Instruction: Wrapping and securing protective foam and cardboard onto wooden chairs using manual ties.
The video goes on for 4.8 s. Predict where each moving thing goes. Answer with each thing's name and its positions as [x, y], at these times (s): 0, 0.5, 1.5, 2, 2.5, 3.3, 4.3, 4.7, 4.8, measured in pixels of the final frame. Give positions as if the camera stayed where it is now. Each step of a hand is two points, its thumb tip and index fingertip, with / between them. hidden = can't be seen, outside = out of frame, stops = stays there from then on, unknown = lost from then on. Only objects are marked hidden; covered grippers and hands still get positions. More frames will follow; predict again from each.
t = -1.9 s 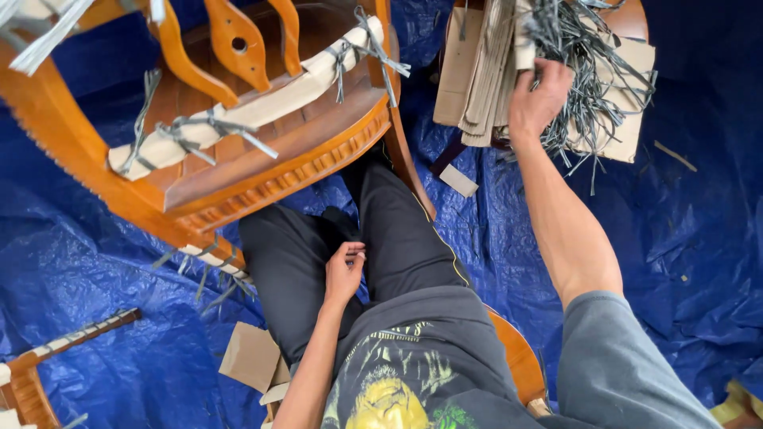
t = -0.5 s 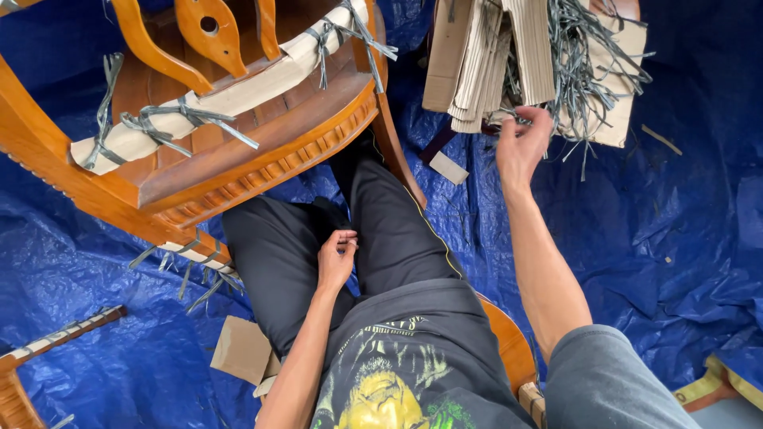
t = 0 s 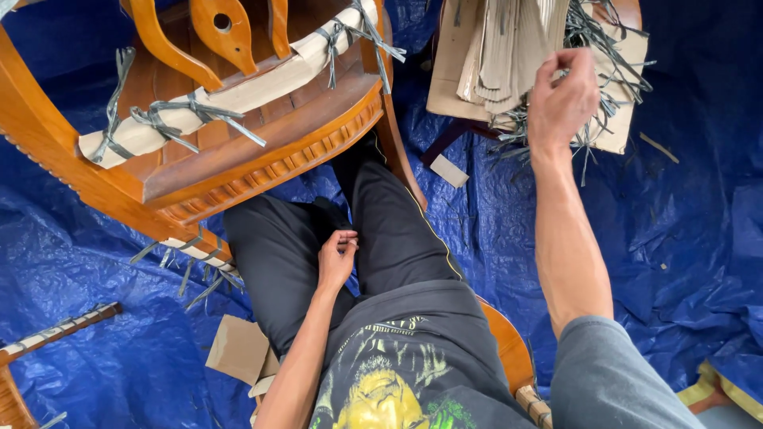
corrugated cardboard strip: hidden hidden hidden hidden [561, 47] [678, 56] [23, 185] [84, 132] [72, 130]
stack of corrugated cardboard strips: [534, 42] [555, 49] [527, 52] [533, 37] stops
left hand: [353, 240]/[354, 234] [352, 241]/[354, 234] [353, 241]/[354, 235] [355, 242]/[355, 236] [355, 242]/[356, 236] [353, 239]/[355, 233] [52, 186]/outside [99, 127]/[65, 98] [97, 120]/[53, 92]
right hand: [552, 59]/[555, 65] [588, 70]/[590, 77] [506, 97]/[515, 89] [482, 116]/[504, 90] [579, 84]/[582, 71] [673, 115]/[688, 86] [300, 283]/[293, 282] [306, 281]/[300, 280] [306, 282]/[301, 280]

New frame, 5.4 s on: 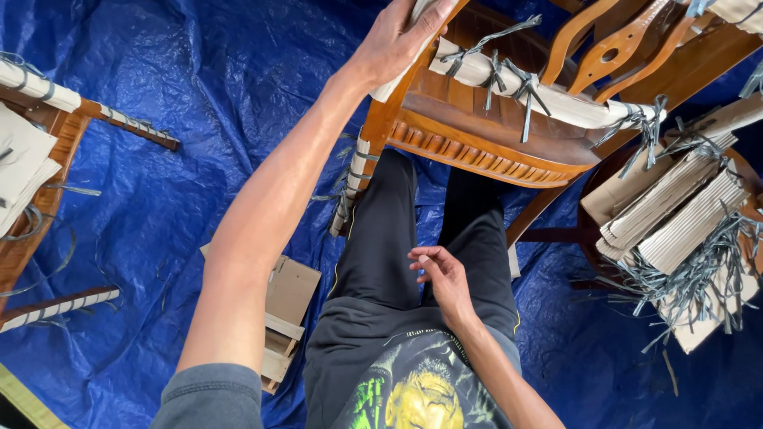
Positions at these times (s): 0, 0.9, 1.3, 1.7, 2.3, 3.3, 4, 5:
corrugated cardboard strip: [411, 33] [413, 28] [418, 22] [409, 30] [355, 37] [327, 55] [421, 26] [428, 38]
gray plastic tie: hidden hidden hidden hidden hidden outside [544, 121] [399, 0]
left hand: [442, 21]/[444, 8] [444, 28]/[436, 23] [441, 31]/[431, 34] [429, 39]/[422, 40] [376, 20]/[369, 24] [335, 30]/[342, 49] [447, 28]/[431, 15] [436, 22]/[433, 15]
right hand: [423, 254]/[415, 250] [436, 158]/[439, 138] [402, 151]/[402, 132] [438, 154]/[438, 140] [682, 289]/[676, 289] outside [546, 140]/[547, 141] [462, 25]/[459, 14]

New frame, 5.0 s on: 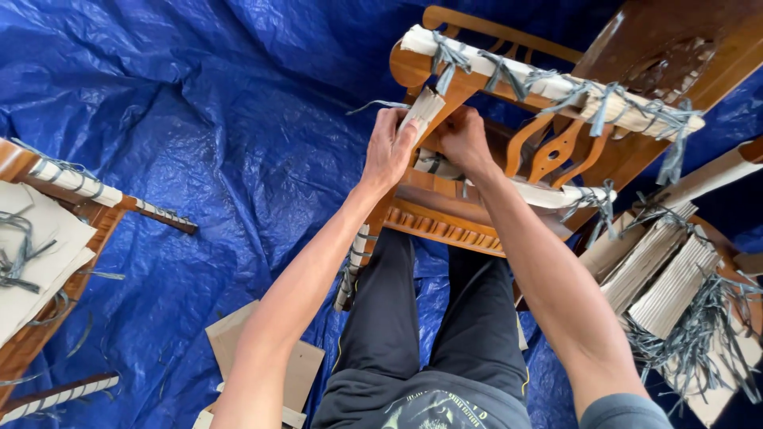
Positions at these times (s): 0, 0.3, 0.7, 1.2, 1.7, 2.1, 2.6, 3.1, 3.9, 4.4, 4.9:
corrugated cardboard strip: [408, 133] [402, 139] [400, 145] [402, 140] [406, 142] [413, 144] [415, 150] [432, 135] stops
gray plastic tie: [384, 105] [393, 101] [365, 131] [367, 137] [371, 142] [394, 153] [420, 140] [433, 154] [426, 145] [436, 150] [424, 132]
left hand: [413, 123]/[411, 117] [404, 123]/[403, 120] [404, 124]/[410, 122] [397, 127]/[402, 117] [407, 124]/[402, 113] [412, 133]/[415, 122] [417, 147]/[422, 139] [435, 159]/[448, 152] [425, 144]/[417, 141] [432, 137]/[432, 141] [398, 113]/[398, 117]
right hand: [435, 123]/[433, 115] [430, 121]/[424, 114] [430, 122]/[426, 115] [428, 126]/[427, 119] [440, 145]/[444, 139] [439, 153]/[446, 150] [430, 140]/[440, 137] [432, 151]/[419, 134] [434, 160]/[436, 146] [438, 155]/[445, 149] [448, 143]/[455, 146]

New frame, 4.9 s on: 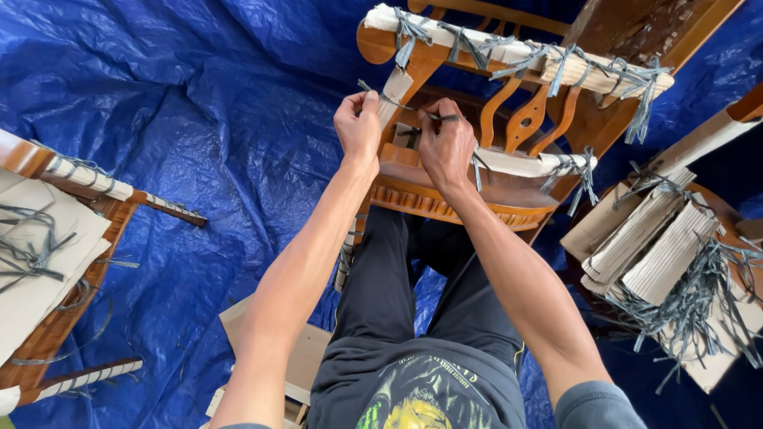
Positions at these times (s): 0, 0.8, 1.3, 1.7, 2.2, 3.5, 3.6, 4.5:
left hand: [373, 89]/[376, 94] [390, 112]/[384, 114] [400, 112]/[392, 102] [387, 99]/[385, 98] [401, 103]/[398, 98] [391, 85]/[387, 82] [390, 86]/[386, 72] [382, 108]/[379, 97]
right hand: [422, 113]/[429, 115] [406, 100]/[412, 100] [408, 105]/[411, 104] [404, 104]/[409, 108] [414, 110]/[411, 97] [431, 114]/[436, 107] [435, 119]/[439, 108] [693, 309]/[699, 311]

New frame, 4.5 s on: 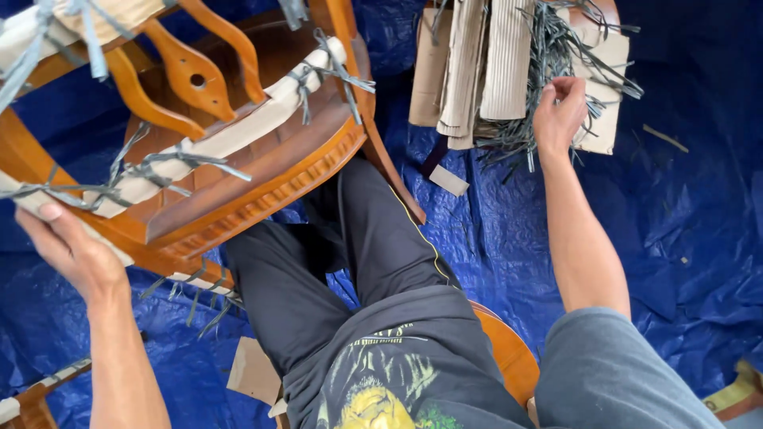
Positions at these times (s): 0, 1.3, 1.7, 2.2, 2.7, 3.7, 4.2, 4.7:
corrugated cardboard strip: [54, 218] [52, 222] [52, 222] [52, 222] [11, 237] outside outside outside
gray plastic tie: hidden [625, 14] [621, 13] [219, 256] [254, 233] [90, 225] [71, 208] [42, 245]
left hand: [49, 212]/[47, 190] [262, 286]/[234, 272] [271, 272]/[255, 260] [240, 261]/[258, 246] [63, 236]/[41, 216] [83, 237]/[96, 217] [80, 202]/[120, 196] [53, 237]/[62, 235]
right hand: [552, 85]/[558, 83] [627, 4]/[621, 13] outside [292, 273]/[285, 265] [267, 235]/[271, 243] [146, 199]/[145, 191] [145, 211]/[149, 212] [137, 220]/[132, 212]

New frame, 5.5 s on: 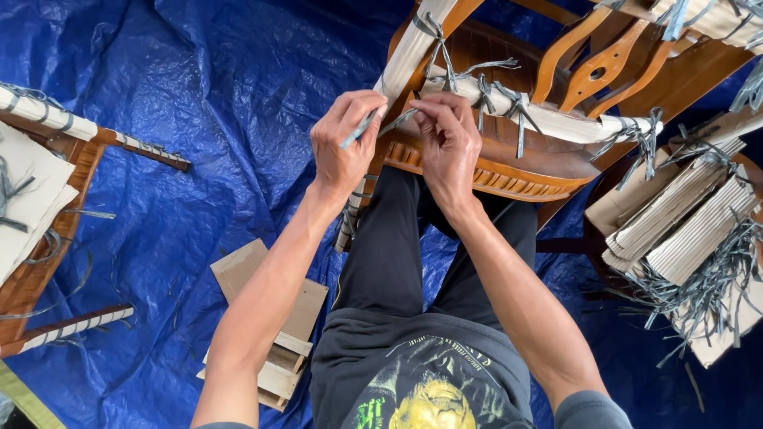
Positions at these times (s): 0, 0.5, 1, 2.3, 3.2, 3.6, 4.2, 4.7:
gray plastic tie: [379, 114] [390, 109] [395, 110] [381, 83] [384, 78] [405, 77] [402, 85] [403, 85]
left hand: [380, 109]/[379, 101] [404, 125]/[404, 114] [389, 94]/[389, 87] [353, 63]/[357, 71] [391, 90]/[389, 85] [389, 70]/[398, 65] [400, 93]/[394, 82] [400, 76]/[401, 81]
right hand: [418, 113]/[414, 100] [408, 100]/[398, 82] [410, 109]/[402, 92] [411, 107]/[413, 96] [400, 81]/[402, 74] [400, 89]/[406, 84] [413, 88]/[418, 80] [411, 96]/[410, 88]

